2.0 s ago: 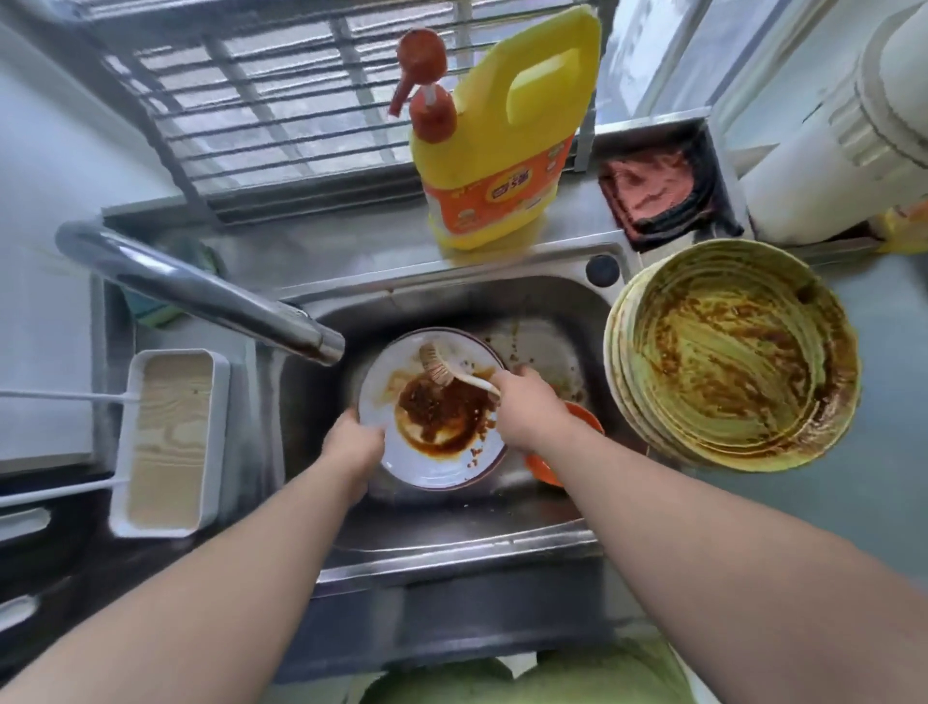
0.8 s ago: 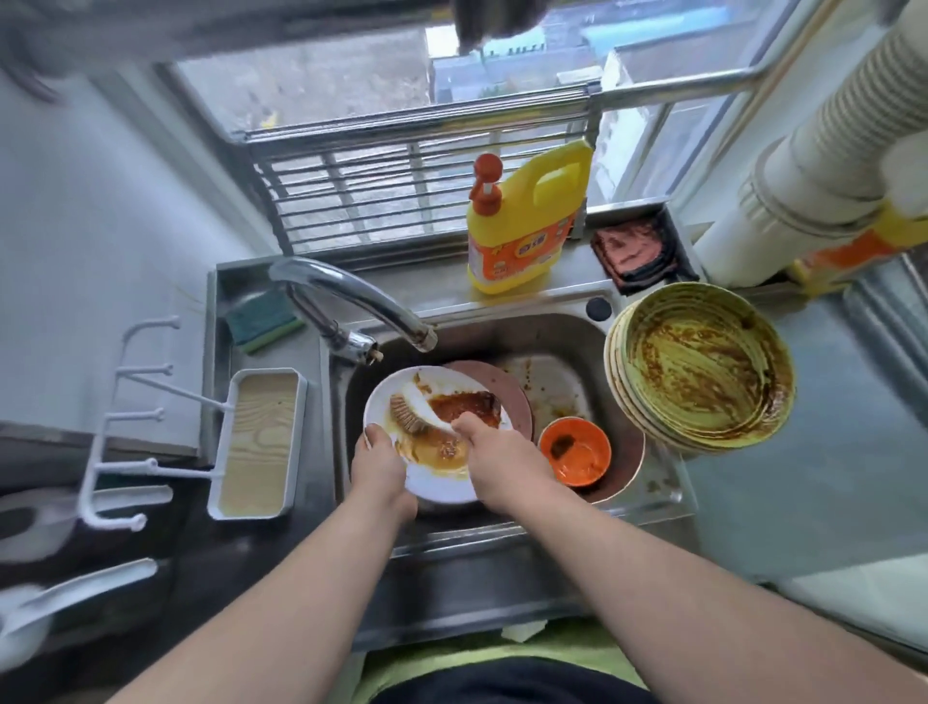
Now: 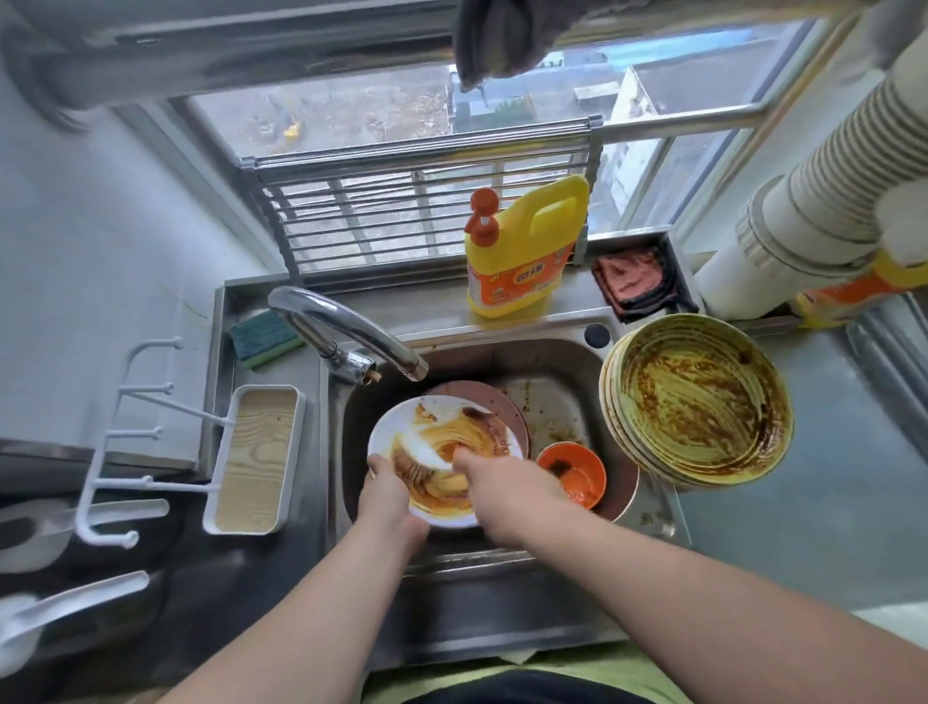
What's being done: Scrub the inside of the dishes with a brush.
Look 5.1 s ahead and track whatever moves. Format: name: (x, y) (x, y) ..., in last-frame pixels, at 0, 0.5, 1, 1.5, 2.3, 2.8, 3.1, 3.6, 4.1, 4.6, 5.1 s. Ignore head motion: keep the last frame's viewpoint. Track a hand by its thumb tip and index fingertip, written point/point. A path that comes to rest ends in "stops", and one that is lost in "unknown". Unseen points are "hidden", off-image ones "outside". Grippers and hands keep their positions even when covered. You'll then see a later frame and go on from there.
white dish brush: (432, 459) (476, 434) (485, 463) (416, 434) (435, 423) (407, 455) (470, 495) (504, 481) (445, 504) (427, 483) (541, 409)
white plate with brown sauce: (442, 459) (426, 442) (413, 449) (440, 449) (442, 451) (437, 441) (421, 437) (422, 434) (428, 439) (421, 462) (472, 436)
left hand: (372, 454)/(387, 449) (356, 437)/(374, 439) (352, 436)/(367, 435) (373, 439)/(392, 436) (379, 444)/(398, 440) (358, 422)/(413, 432) (356, 425)/(385, 434) (362, 422)/(384, 423) (376, 435)/(392, 433) (368, 448)/(383, 444) (390, 420)/(417, 422)
right hand: (503, 490)/(457, 461) (533, 462)/(487, 431) (544, 489)/(509, 476) (453, 456)/(434, 448) (466, 441)/(451, 438) (437, 468)/(427, 473) (509, 507)/(504, 512) (544, 500)/(528, 493) (504, 528)/(471, 513) (465, 507)/(457, 503) (558, 443)/(571, 442)

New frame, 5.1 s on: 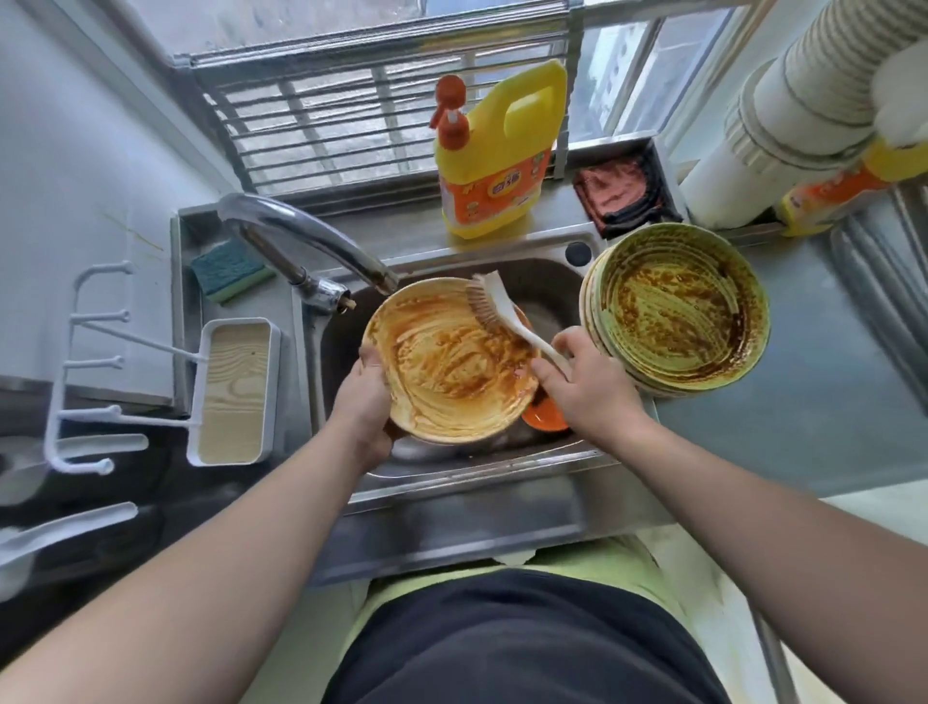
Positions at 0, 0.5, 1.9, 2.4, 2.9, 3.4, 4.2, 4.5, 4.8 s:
white dish brush: (519, 325) (736, 253) (473, 351) (453, 342) (472, 333) (467, 359) (418, 371) (441, 405) (454, 399)
white plate with brown sauce: (451, 360) (647, 308) (689, 305) stops
pink plate: (469, 335) (469, 335) (448, 371) (446, 376) (431, 357) (408, 354) (442, 367) (426, 374) (422, 369)
left hand: (366, 346)/(395, 348) (580, 288)/(570, 285) (396, 393)/(400, 388) (405, 403)/(406, 395) (370, 357)/(380, 354) (353, 336)/(366, 340) (374, 383)/(379, 376) (363, 381)/(363, 376) (358, 380)/(358, 375)
right hand: (536, 358)/(550, 357) (746, 301)/(757, 306) (493, 367)/(492, 364) (477, 358)/(476, 359) (499, 347)/(503, 356) (502, 378)/(488, 367) (450, 387)/(432, 377) (481, 422)/(463, 418) (489, 418)/(475, 415)

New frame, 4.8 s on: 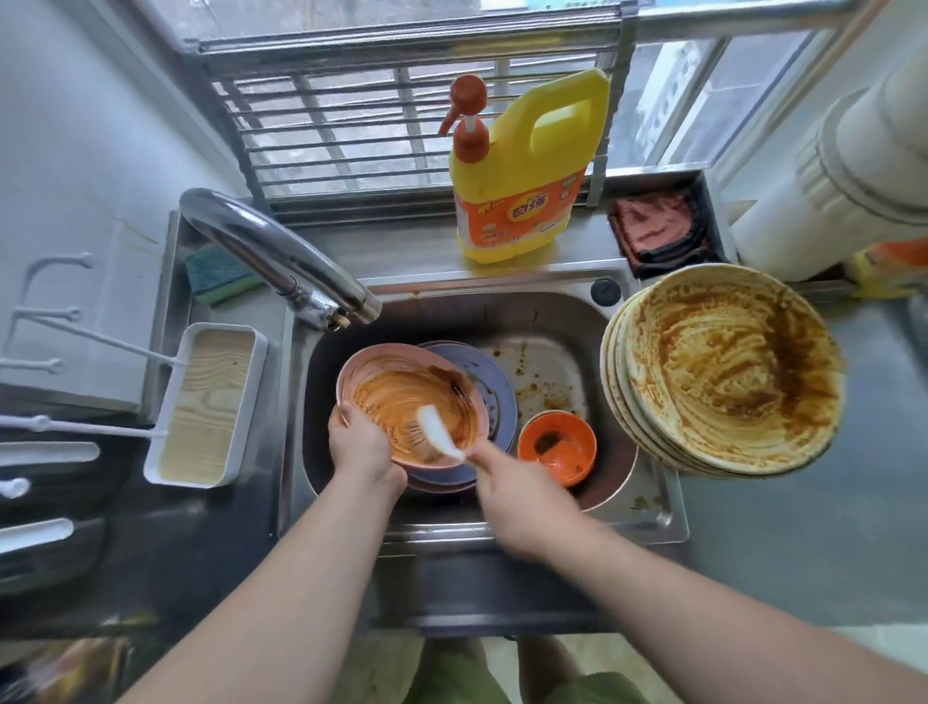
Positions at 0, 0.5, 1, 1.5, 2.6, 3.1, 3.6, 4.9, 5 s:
white dish brush: (445, 443) (392, 416) (410, 396) (432, 383) (463, 444) (403, 416) (495, 420) (394, 450) (392, 415)
pink plate: (412, 405) (424, 417) (435, 414) (455, 417) (413, 384) (431, 405) (426, 368) (421, 406) (439, 420)
left hand: (343, 406)/(347, 398) (356, 396)/(370, 391) (369, 386)/(382, 384) (378, 397)/(394, 393) (356, 369)/(354, 346) (370, 369)/(385, 358) (374, 351)/(388, 339) (315, 398)/(364, 402) (340, 407)/(378, 411)
right hand: (481, 470)/(467, 464) (427, 440)/(413, 438) (439, 412)/(428, 409) (461, 411)/(448, 399) (494, 476)/(485, 477) (430, 447)/(419, 441) (546, 449)/(519, 434) (449, 479)/(417, 460) (444, 453)/(409, 431)

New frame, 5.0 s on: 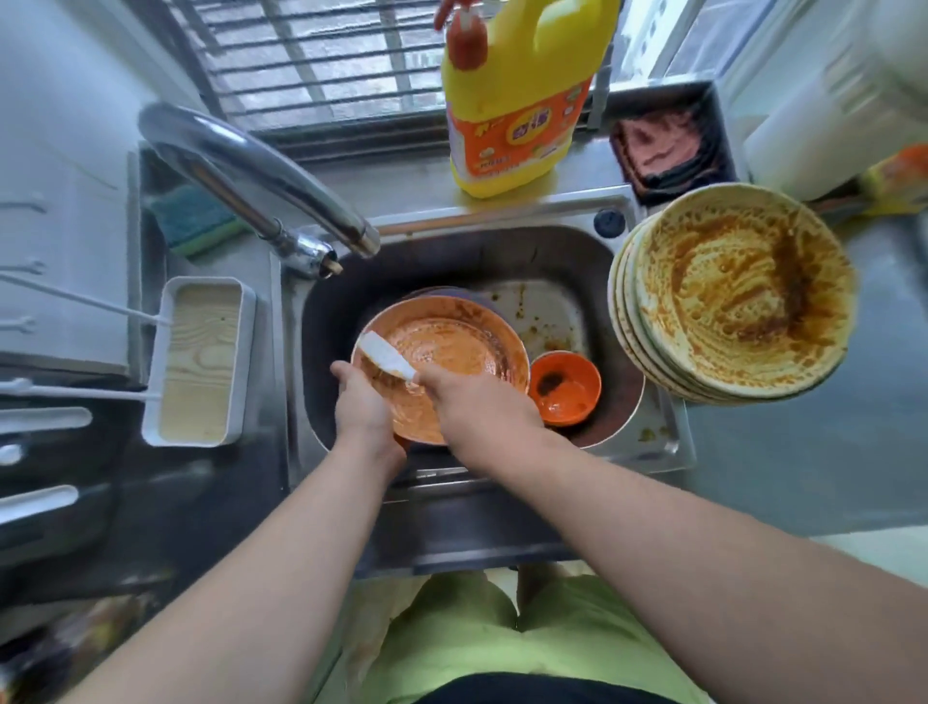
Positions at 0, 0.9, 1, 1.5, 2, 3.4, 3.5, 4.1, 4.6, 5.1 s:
white dish brush: (396, 363) (534, 268) (639, 239) (809, 288) (464, 339) (384, 385) (391, 343) (452, 338) (416, 346) (383, 382)
pink plate: (441, 367) (471, 328) (540, 309) (747, 287) (762, 288) stops
light blue plate: (479, 296) (479, 296) (479, 296) (479, 296) (445, 338) (389, 358) (405, 363) (395, 363) (389, 359) (400, 339)
left hand: (340, 359)/(379, 361) (362, 296)/(394, 303) (440, 260)/(464, 276) (449, 310)/(462, 304) (409, 367)/(400, 363) (329, 332)/(349, 332) (348, 340)/(368, 336) (340, 338)/(354, 328) (334, 326)/(355, 321) (338, 320)/(358, 314)
right hand: (452, 398)/(414, 378) (587, 326)/(578, 314) (672, 313)/(668, 299) (793, 356)/(809, 354) (506, 348)/(500, 346) (440, 410)/(412, 390) (447, 393)/(419, 366) (498, 389)/(472, 365) (469, 398)/(438, 371) (434, 433)/(408, 410)

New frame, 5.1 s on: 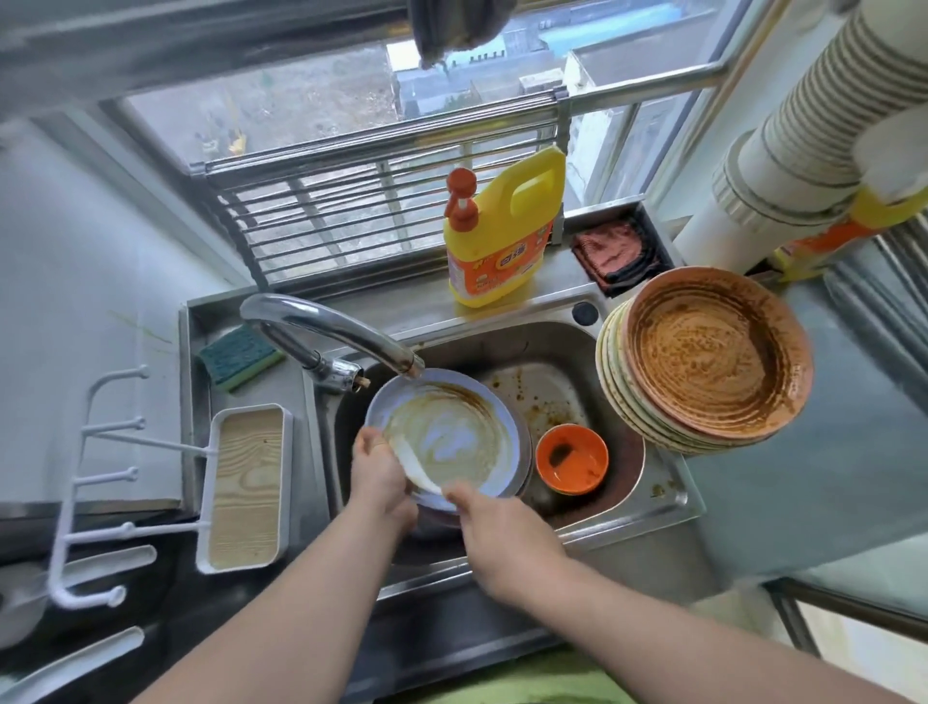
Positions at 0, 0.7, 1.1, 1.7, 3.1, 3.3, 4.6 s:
white dish brush: (422, 478) (469, 407) (443, 410) (473, 417) (499, 417) (422, 429) (493, 456)
light blue plate: (442, 438) (460, 452) (453, 452) (444, 448) (446, 435) (461, 427) (434, 416)
left hand: (370, 427)/(385, 419) (385, 436)/(408, 435) (384, 424)/(397, 417) (382, 418)/(384, 404) (368, 412)/(388, 403) (376, 397)/(406, 405) (396, 378)/(404, 387)
right hand: (474, 518)/(447, 500) (533, 440)/(492, 418) (481, 437)/(460, 428) (511, 443)/(497, 440) (525, 432)/(517, 441) (447, 452)/(437, 450) (541, 484)/(504, 459)

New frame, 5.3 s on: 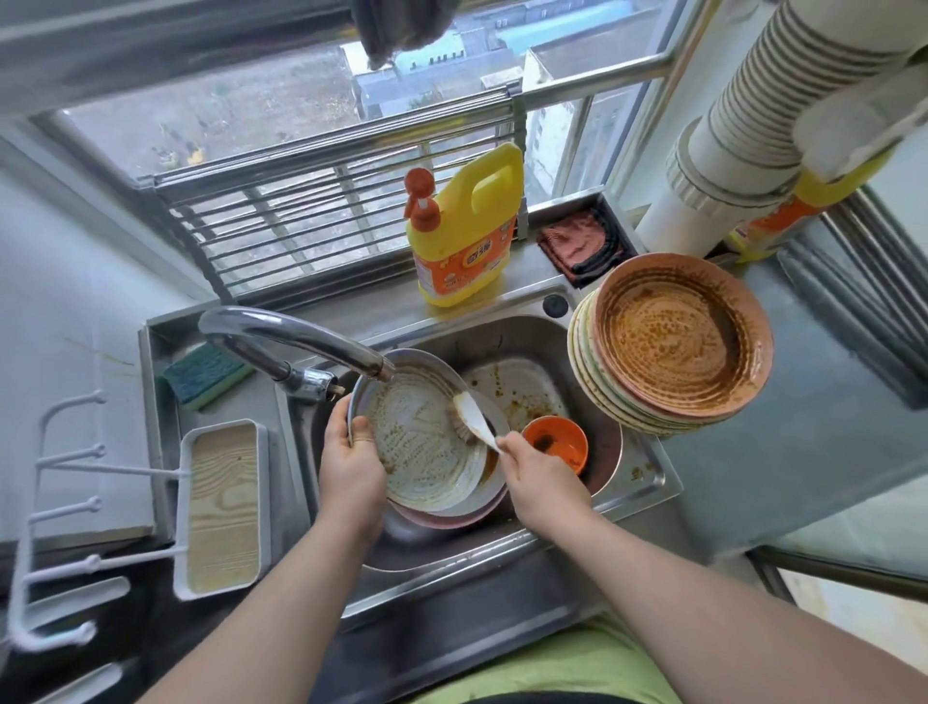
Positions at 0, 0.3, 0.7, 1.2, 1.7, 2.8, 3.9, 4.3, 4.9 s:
white dish brush: (481, 428) (520, 381) (727, 276) (775, 299) (479, 417) (477, 424) (482, 420) (448, 479) (503, 440)
light blue plate: (418, 430) (453, 436) (628, 346) (675, 334) stops
cream plate: (483, 485) (483, 485) (483, 485) (483, 485) (483, 485) (391, 457) (441, 439) (417, 419) (434, 425)
left hand: (357, 414)/(360, 393) (365, 421)/(387, 416) (554, 344)/(552, 325) (620, 340)/(601, 311) (399, 498)/(389, 489) (379, 436)/(363, 401) (377, 443)/(364, 420) (344, 416)/(340, 402) (348, 417)/(353, 411)
right hand: (504, 448)/(496, 450) (533, 423)/(556, 439) (743, 328)/(754, 322) (791, 340)/(822, 357) (517, 429)/(514, 429) (510, 432)/(506, 445) (515, 441)/(501, 443) (500, 502)/(481, 495) (561, 472)/(532, 452)

